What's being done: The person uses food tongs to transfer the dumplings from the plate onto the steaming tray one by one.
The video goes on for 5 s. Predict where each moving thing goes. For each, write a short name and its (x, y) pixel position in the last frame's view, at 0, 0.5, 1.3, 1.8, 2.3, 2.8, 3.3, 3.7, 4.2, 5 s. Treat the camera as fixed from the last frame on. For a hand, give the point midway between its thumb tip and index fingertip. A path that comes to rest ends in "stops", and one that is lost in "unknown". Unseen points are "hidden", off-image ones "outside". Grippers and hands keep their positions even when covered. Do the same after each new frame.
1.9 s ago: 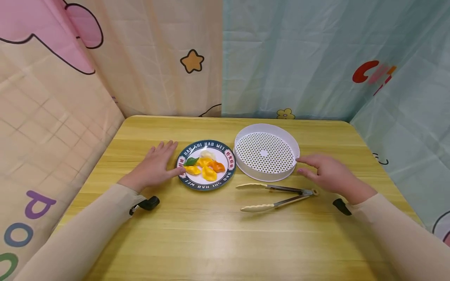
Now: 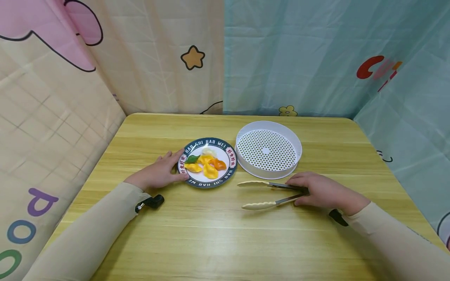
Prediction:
metal tongs with cream tips: (276, 194) (271, 193) (255, 170) (249, 168) (247, 170) (247, 170) (249, 167) (264, 149) (274, 142) (276, 146)
orange dumpling: (219, 165) (219, 165) (219, 165) (219, 165) (219, 165) (216, 164) (216, 159) (231, 137) (247, 129) (250, 137)
right hand: (288, 195) (286, 193) (271, 178) (266, 176) (265, 181) (264, 183) (265, 179) (279, 159) (288, 154) (289, 156)

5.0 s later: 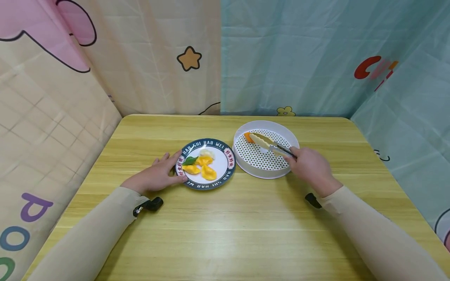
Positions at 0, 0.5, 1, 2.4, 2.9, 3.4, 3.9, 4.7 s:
metal tongs with cream tips: (274, 147) (275, 147) (275, 148) (276, 148) (271, 146) (244, 169) (240, 179) (237, 176)
right hand: (287, 156) (287, 156) (287, 156) (288, 155) (284, 156) (260, 176) (255, 185) (253, 182)

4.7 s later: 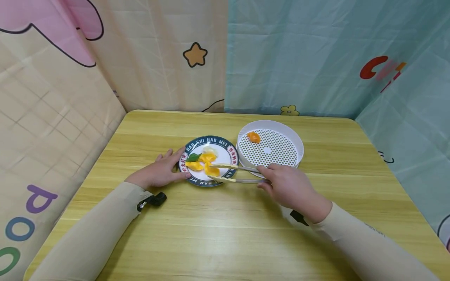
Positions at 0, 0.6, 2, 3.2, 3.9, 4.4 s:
metal tongs with cream tips: (240, 174) (239, 173) (236, 163) (235, 163) (238, 164) (251, 152)
yellow dumpling: (212, 171) (212, 170) (211, 165) (210, 164) (211, 164) (218, 148)
right hand: (256, 180) (256, 179) (254, 166) (253, 166) (255, 167) (272, 160)

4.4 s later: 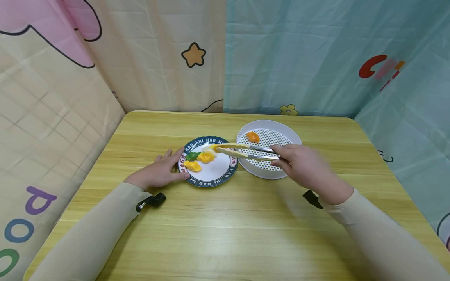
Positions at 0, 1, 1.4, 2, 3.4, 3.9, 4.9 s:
metal tongs with cream tips: (250, 152) (290, 140) (290, 140) (290, 140) (290, 134) (252, 149) (232, 158)
yellow dumpling: (217, 148) (266, 135) stops
right hand: (271, 159) (305, 151) (304, 149) (303, 147) (303, 145) (269, 154) (248, 167)

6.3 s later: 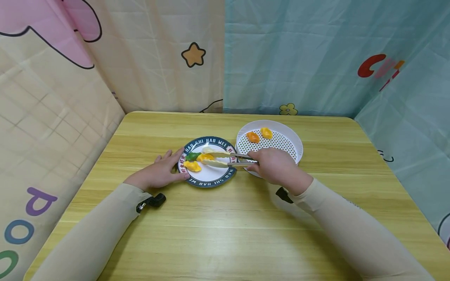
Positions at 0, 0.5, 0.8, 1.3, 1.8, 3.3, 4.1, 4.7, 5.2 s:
metal tongs with cream tips: hidden (231, 160) (232, 158) (249, 149) (274, 145) (274, 154) (274, 153) (275, 152) (255, 150)
yellow dumpling: hidden (205, 157) (206, 155) (219, 142) (247, 135) (249, 146) stops

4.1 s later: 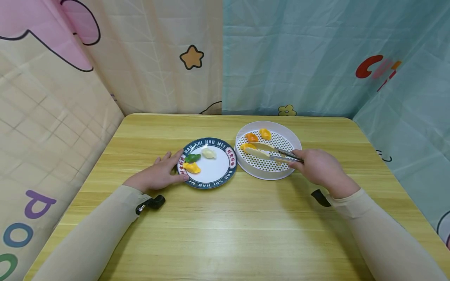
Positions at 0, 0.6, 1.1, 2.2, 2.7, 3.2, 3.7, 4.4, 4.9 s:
metal tongs with cream tips: (274, 154) (274, 152) (254, 150) (234, 150) (231, 155) (231, 155) (229, 158) stops
right hand: (289, 161) (290, 160) (270, 157) (249, 162) (246, 164) (246, 163) (244, 168) stops

